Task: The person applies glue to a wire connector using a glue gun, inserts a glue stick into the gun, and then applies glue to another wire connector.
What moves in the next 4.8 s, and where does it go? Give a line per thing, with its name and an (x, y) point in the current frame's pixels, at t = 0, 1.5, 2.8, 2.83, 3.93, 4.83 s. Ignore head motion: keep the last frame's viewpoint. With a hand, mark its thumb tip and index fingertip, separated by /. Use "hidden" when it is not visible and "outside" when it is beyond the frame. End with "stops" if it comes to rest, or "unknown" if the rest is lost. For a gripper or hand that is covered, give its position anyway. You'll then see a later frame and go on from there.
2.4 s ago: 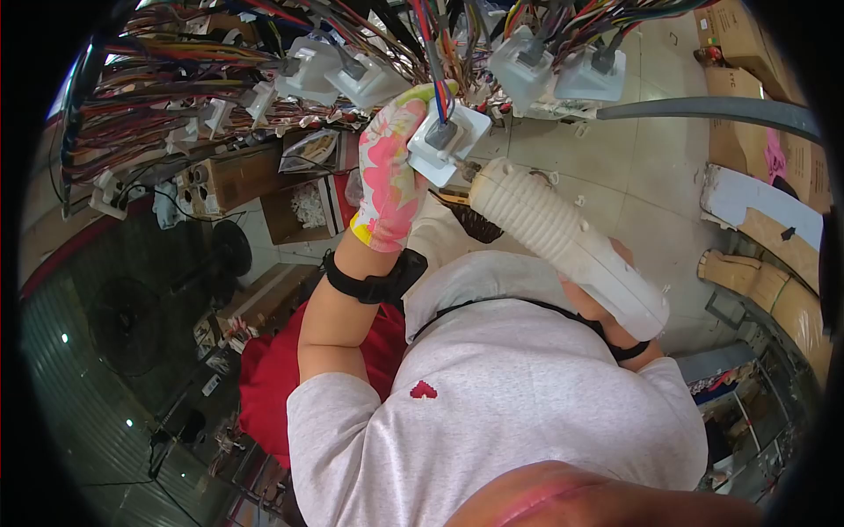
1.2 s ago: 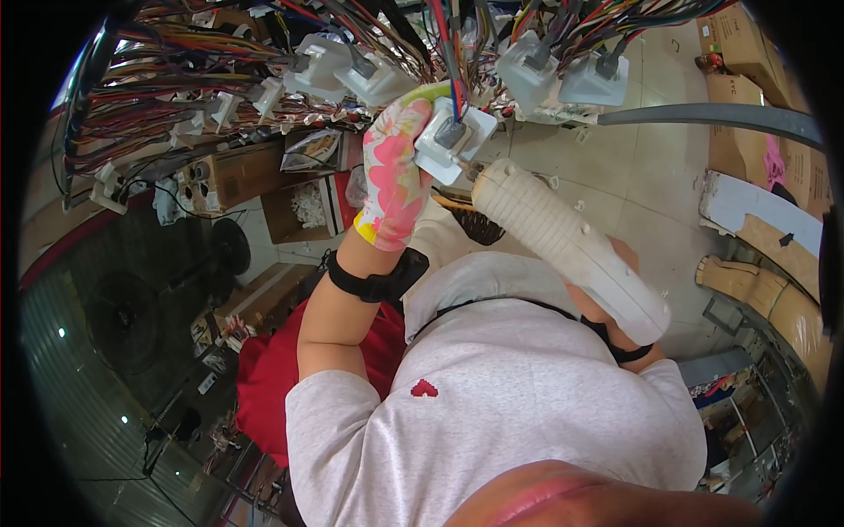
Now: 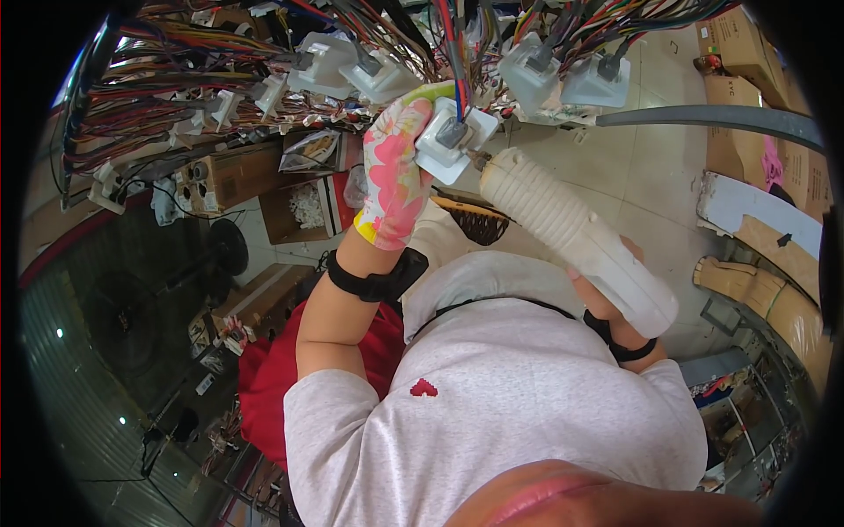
white hot glue gun: (578, 237) (586, 231) (594, 228) (594, 228) (607, 230) (609, 232)
left hand: (419, 103)/(445, 91) (424, 106)/(449, 87) (437, 137)/(457, 126) (443, 146)/(450, 129) (453, 151)/(453, 145) (443, 129)/(486, 121)
right hand: (575, 269)/(575, 240) (580, 258)/(577, 238) (587, 260)/(591, 231) (588, 261)/(593, 232) (606, 267)/(607, 235) (595, 270)/(599, 234)

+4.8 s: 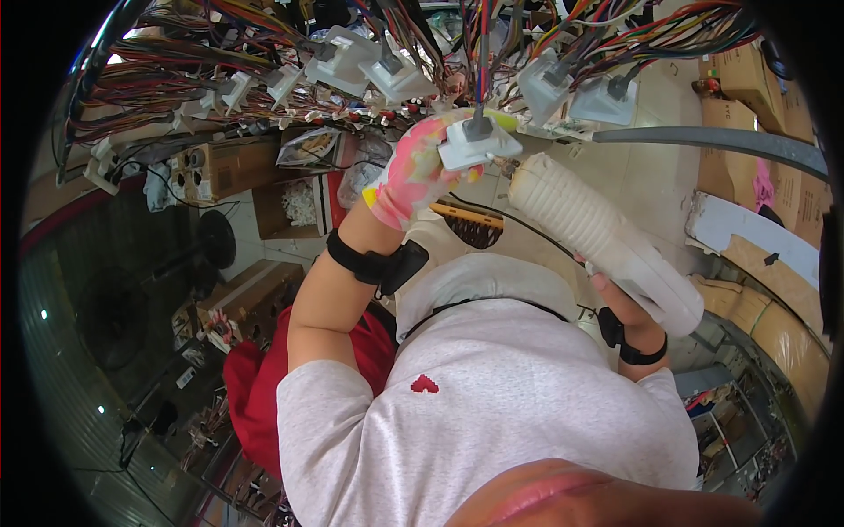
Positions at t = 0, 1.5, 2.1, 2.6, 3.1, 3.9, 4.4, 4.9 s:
white hot glue gun: (604, 240) (587, 242) (587, 241) (579, 241) (591, 234) (610, 229) (620, 230) (607, 241)
white square wire connector: (479, 141) (469, 142) (463, 148) (469, 146) (469, 146) (475, 89) (469, 77) (469, 77)
white square wire connector: (545, 87) (545, 87) (545, 87) (545, 87) (545, 87) (545, 87) (545, 87) (557, 121)
left hand: (454, 132)/(494, 127) (430, 127)/(456, 110) (425, 125)/(467, 118) (428, 123)/(466, 121) (437, 128)/(469, 118) (427, 109)/(449, 86) (546, 131)/(548, 115) (537, 162)/(536, 144)
right hand: (589, 276)/(594, 241) (568, 272)/(578, 253) (579, 271)/(577, 244) (573, 271)/(571, 248) (578, 266)/(573, 242) (588, 268)/(590, 222) (597, 273)/(603, 227) (584, 271)/(593, 246)

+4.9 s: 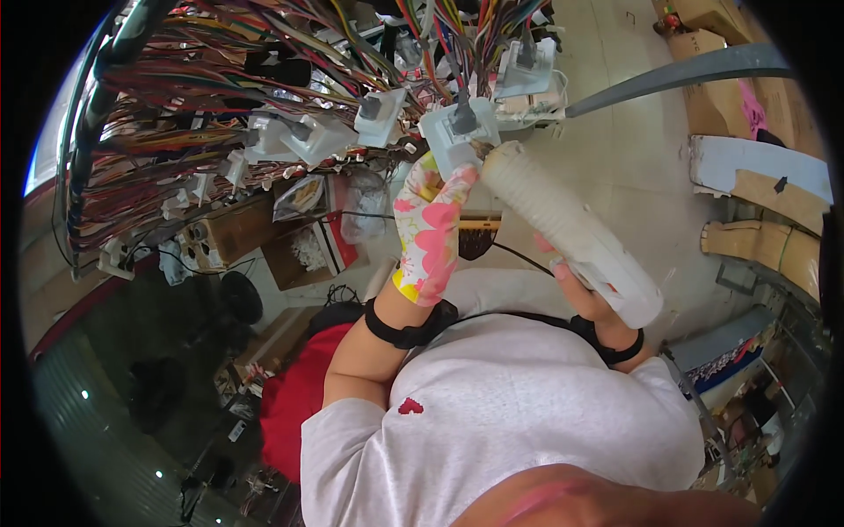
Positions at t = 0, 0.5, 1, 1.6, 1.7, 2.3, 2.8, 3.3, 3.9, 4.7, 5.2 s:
left hand: (466, 175)/(462, 158) (464, 173)/(462, 151) (464, 172)/(456, 157) (468, 169)/(463, 151) (467, 170)/(462, 151) (451, 178)/(449, 154) (449, 179)/(447, 154) (455, 179)/(455, 156) (457, 175)/(453, 157) (459, 173)/(452, 155) (443, 170)/(449, 154)
right hand: (554, 267)/(558, 240) (550, 264)/(550, 236) (553, 261)/(553, 239) (555, 256)/(556, 240) (555, 256)/(556, 240) (551, 266)/(550, 246) (552, 266)/(552, 241) (554, 264)/(553, 242) (561, 251)/(557, 244) (554, 261)/(553, 245) (567, 257)/(560, 239)

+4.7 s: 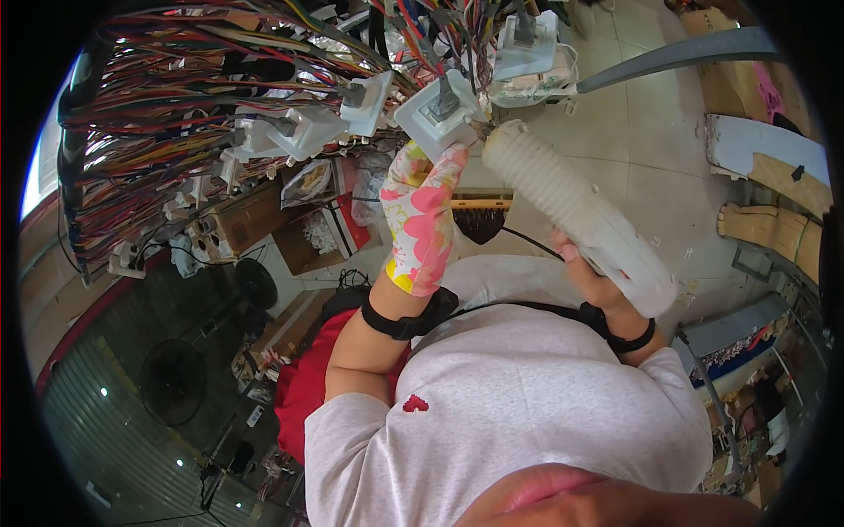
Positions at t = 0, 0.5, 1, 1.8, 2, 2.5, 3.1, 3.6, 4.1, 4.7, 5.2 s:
white hot glue gun: (580, 213) (588, 208) (578, 211) (580, 212) (583, 213) (580, 214) (586, 208) (576, 219) (596, 219) (589, 219) (589, 216)
white square wire connector: (439, 113) (452, 118) (458, 119) (459, 119) (460, 119) (458, 120) (456, 121) (455, 121) (458, 131) (435, 152) (437, 153)
left hand: (457, 160)/(449, 141) (439, 158)/(446, 140) (435, 161)/(442, 144) (434, 153)/(439, 132) (433, 155)/(437, 133) (430, 158)/(435, 134) (437, 178)/(445, 139) (440, 173)/(438, 140) (425, 140)/(462, 118) (452, 180)/(467, 131) (452, 188)/(474, 129)
right hand: (564, 252)/(563, 234) (578, 247)/(571, 228) (569, 246)/(561, 222) (571, 244)/(567, 232) (566, 247)/(565, 230) (570, 247)/(566, 234) (576, 240)/(571, 231) (566, 256)/(564, 239) (582, 256)/(582, 225) (579, 255)/(580, 236) (578, 251)/(579, 234)

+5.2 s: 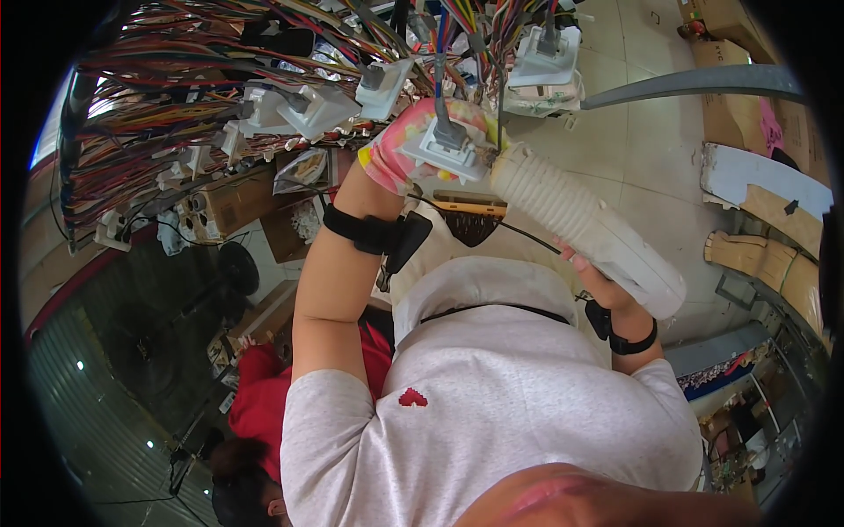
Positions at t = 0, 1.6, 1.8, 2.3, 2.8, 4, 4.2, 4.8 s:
white hot glue gun: (588, 227) (589, 229) (586, 235) (591, 227) (590, 232) (595, 224) (597, 224) (602, 242)
white square wire connector: (446, 149) (443, 151) (443, 151) (444, 151) (448, 151) (446, 167) (448, 167) (456, 151)
left hand: (457, 184)/(484, 130) (467, 164)/(479, 134) (466, 161)/(479, 136) (470, 163)/(479, 134) (467, 176)/(484, 137) (459, 150)/(477, 146) (462, 146)/(480, 143) (454, 158)/(476, 127)

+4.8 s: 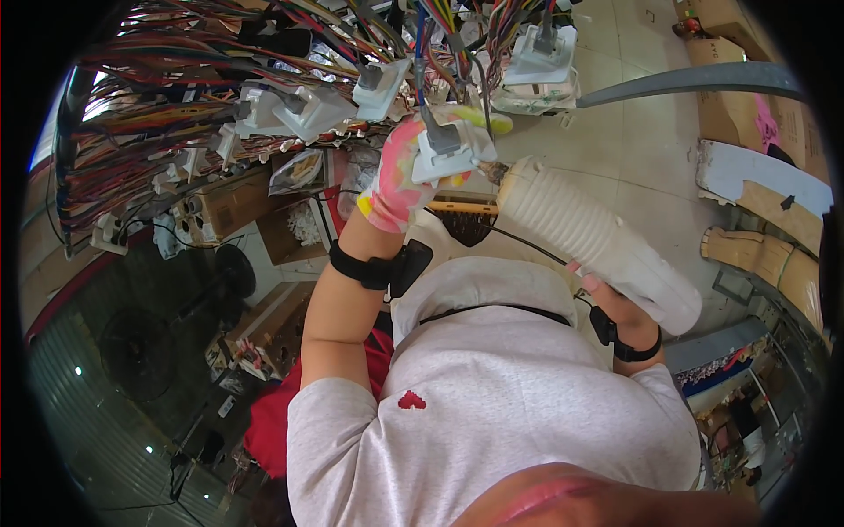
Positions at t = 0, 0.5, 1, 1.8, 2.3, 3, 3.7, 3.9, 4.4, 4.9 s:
white hot glue gun: (599, 240) (601, 233) (604, 241) (616, 234) (625, 230) (604, 240) (591, 247) (592, 247) (603, 235) (594, 245)
left hand: (449, 159)/(471, 127) (420, 138)/(472, 124) (410, 139)/(455, 125) (421, 134)/(487, 129) (429, 147)/(473, 127) (422, 141)/(447, 128) (428, 134)/(443, 116) (443, 159)/(437, 120) (447, 151)/(449, 120) (436, 152)/(439, 118)
right hand: (579, 271)/(583, 248) (587, 274)/(584, 230) (593, 272)/(593, 244) (611, 263)/(621, 233) (627, 272)/(637, 221) (587, 279)/(592, 242) (575, 279)/(582, 252) (577, 280)/(583, 255) (587, 270)/(584, 251) (579, 279)/(582, 261)

